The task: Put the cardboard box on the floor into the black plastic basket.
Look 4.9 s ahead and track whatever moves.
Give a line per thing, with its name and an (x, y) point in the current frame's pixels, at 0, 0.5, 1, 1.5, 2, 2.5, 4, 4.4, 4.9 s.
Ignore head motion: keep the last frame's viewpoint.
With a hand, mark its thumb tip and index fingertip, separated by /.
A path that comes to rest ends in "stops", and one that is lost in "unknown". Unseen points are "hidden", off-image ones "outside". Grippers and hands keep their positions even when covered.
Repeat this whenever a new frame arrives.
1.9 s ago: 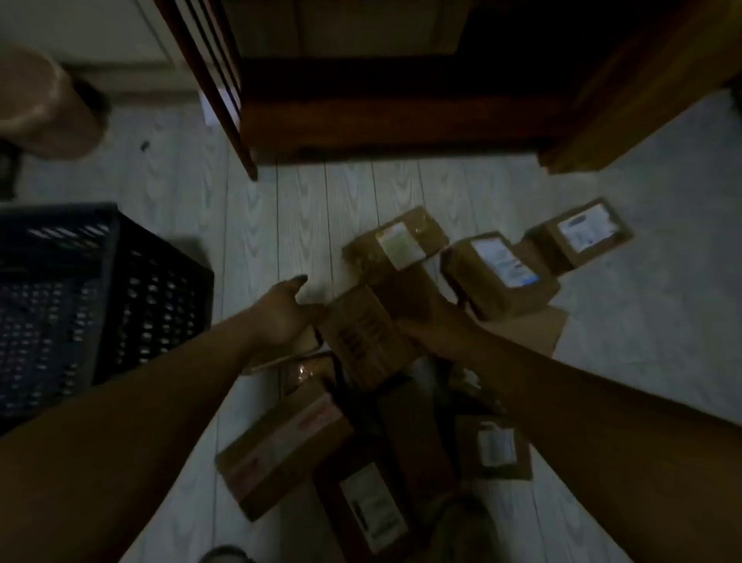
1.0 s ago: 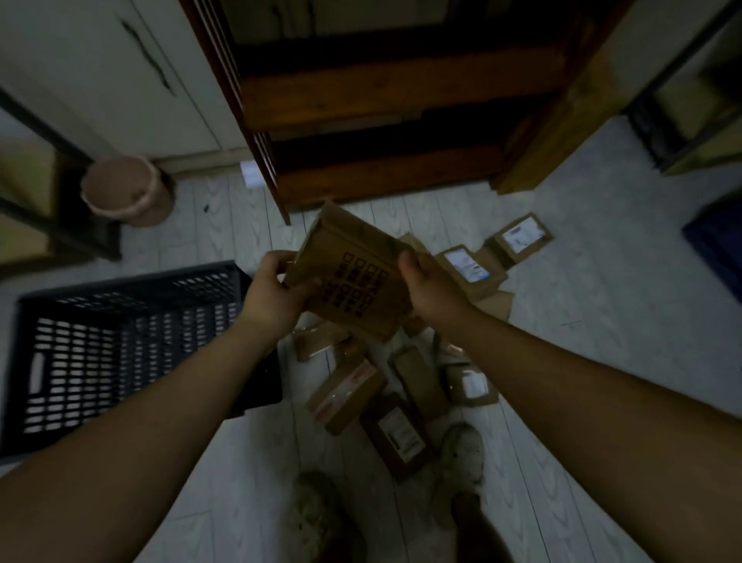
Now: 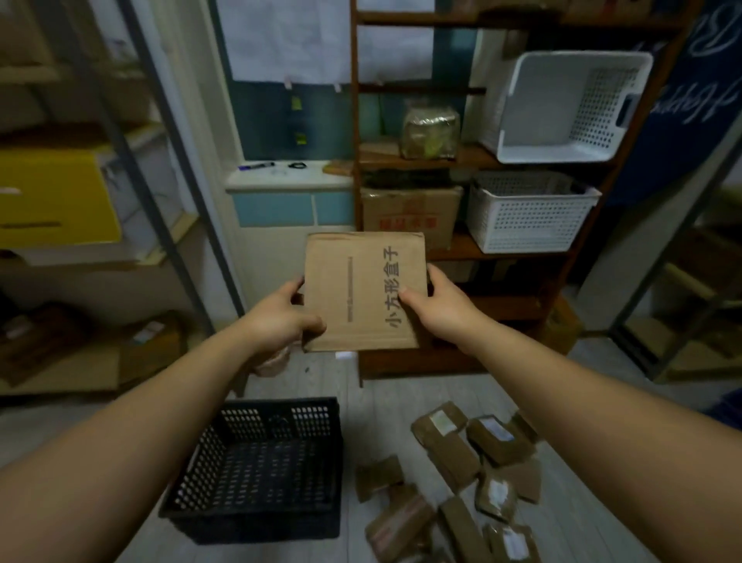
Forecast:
square cardboard box with Chinese print: (364, 291) (189, 306) (206, 291) (216, 348) (234, 420) (246, 442) (235, 445) stops
left hand: (326, 326)/(311, 280) (131, 258)/(156, 275) (169, 311)/(167, 286) (193, 361)/(196, 340) (218, 428)/(214, 413) (238, 448)/(228, 431) (256, 430)/(254, 410) (329, 471)/(329, 452) (394, 507)/(382, 495)
right hand: (397, 284)/(412, 262) (239, 259)/(256, 280) (231, 301)/(244, 292) (232, 359)/(239, 343) (243, 428)/(251, 414) (252, 452)/(268, 435) (325, 425)/(341, 407) (398, 490)/(414, 473) (434, 489)/(448, 478)

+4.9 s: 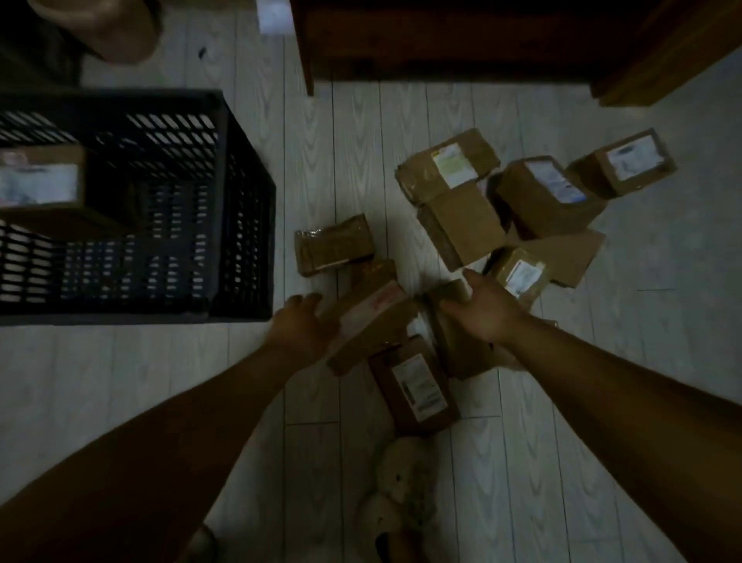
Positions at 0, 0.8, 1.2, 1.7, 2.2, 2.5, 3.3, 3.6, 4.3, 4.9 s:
long cardboard box with red-white tape: (366, 318) (345, 288) (18, 201) outside (18, 125) (106, 164) (161, 190) (151, 190) stops
left hand: (342, 319)/(323, 293) (285, 283)/(266, 264) outside outside outside (72, 188)/(53, 127) (78, 189)/(60, 152) outside unknown
right hand: (430, 296)/(458, 270) (401, 254)/(419, 254) (76, 184)/(152, 131) outside (70, 152)/(73, 94) (114, 200)/(150, 147) (167, 212)/(192, 179) (19, 132)/(71, 116) unknown

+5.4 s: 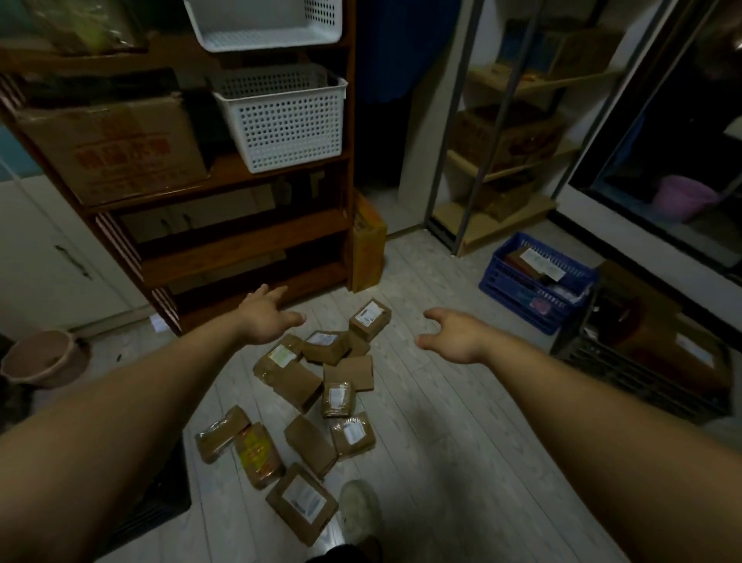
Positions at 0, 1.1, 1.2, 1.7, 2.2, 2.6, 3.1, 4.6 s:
cardboard box with blue-marked label: (326, 346) (326, 346) (326, 346) (324, 343) (319, 324) (299, 271) (283, 198) outside
left hand: (306, 312)/(286, 283) (323, 311)/(301, 321) (322, 322)/(302, 331) (323, 340)/(319, 352) (323, 332)/(307, 327) (303, 285)/(278, 273) (295, 232)/(243, 202) outside
right hand: (413, 335)/(427, 305) (372, 282)/(374, 280) (366, 293)/(367, 291) (336, 331)/(343, 328) (335, 324)/(331, 320) (324, 273)/(317, 266) (327, 215)/(316, 189) outside

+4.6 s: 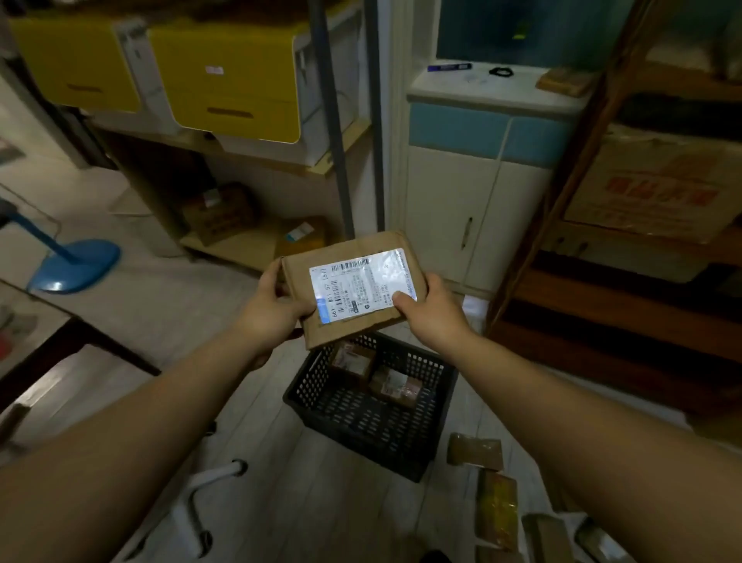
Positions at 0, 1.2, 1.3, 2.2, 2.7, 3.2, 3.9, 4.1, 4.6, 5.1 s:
cardboard box with blue-marked label: (355, 287) (395, 327) (396, 341) (423, 389) (422, 390) (426, 391) (424, 402) stops
left hand: (313, 305)/(288, 255) (397, 304)/(399, 296) (400, 321)/(403, 315) (383, 398)/(399, 381) unknown
right hand: (396, 289)/(412, 270) (385, 344)/(412, 315) (382, 357)/(408, 331) (405, 404)/(428, 391) (405, 408)/(426, 392) (406, 406)/(428, 397) (409, 376)/(438, 362) (416, 375)/(450, 356) outside unknown

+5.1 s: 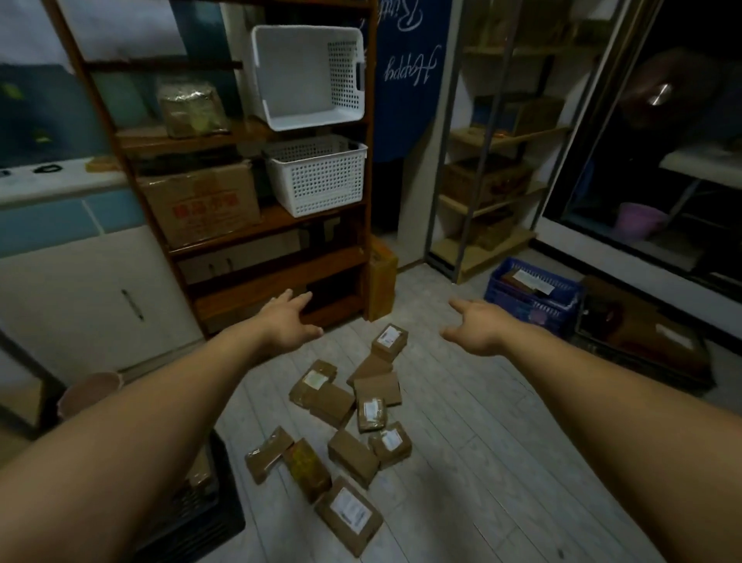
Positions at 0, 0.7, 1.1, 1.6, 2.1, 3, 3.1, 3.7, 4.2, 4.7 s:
flat cardboard box with white label: (349, 514) (349, 514) (349, 514) (349, 514) (359, 502) (323, 331) (319, 317) (125, 339) outside outside
left hand: (322, 327)/(310, 288) (356, 284)/(341, 268) (350, 352)/(325, 348) (347, 456)/(334, 459) (348, 498)/(329, 496) (301, 351)/(281, 333) (296, 339)/(271, 321) (51, 401)/outside outside outside
right hand: (440, 327)/(453, 294) (430, 282)/(436, 268) (398, 322)/(397, 325) (372, 437)/(377, 439) (373, 487)/(376, 483) (353, 319)/(349, 296) (350, 303)/(345, 278) (185, 315)/(185, 273) (38, 371)/(47, 327) (18, 415)/(36, 369)

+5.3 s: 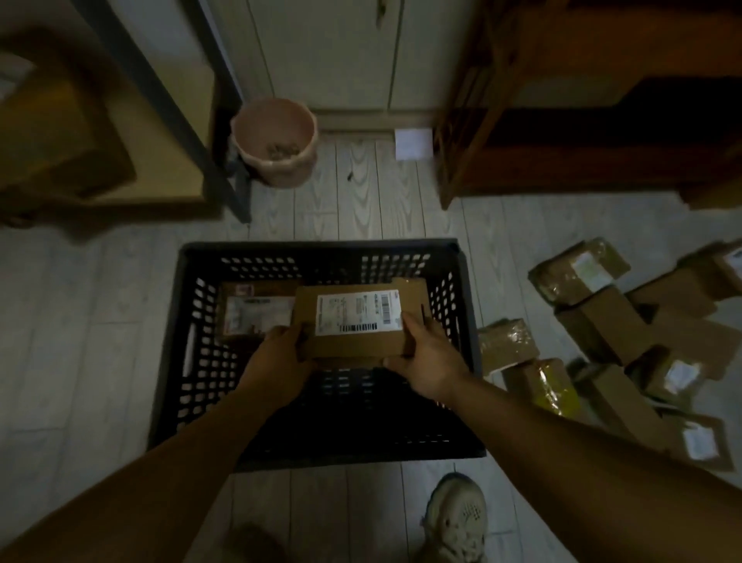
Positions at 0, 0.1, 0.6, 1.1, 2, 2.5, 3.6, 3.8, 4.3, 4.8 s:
left hand: (320, 355)/(301, 319) (325, 356)/(309, 324) (317, 348)/(313, 320) (311, 356)/(317, 309) (313, 346)/(318, 309) (314, 350)/(287, 309) unknown
right hand: (382, 358)/(395, 309) (379, 355)/(390, 309) (375, 339)/(385, 304) (388, 347)/(381, 303) (382, 339)/(379, 304) (429, 332)/(439, 296) unknown

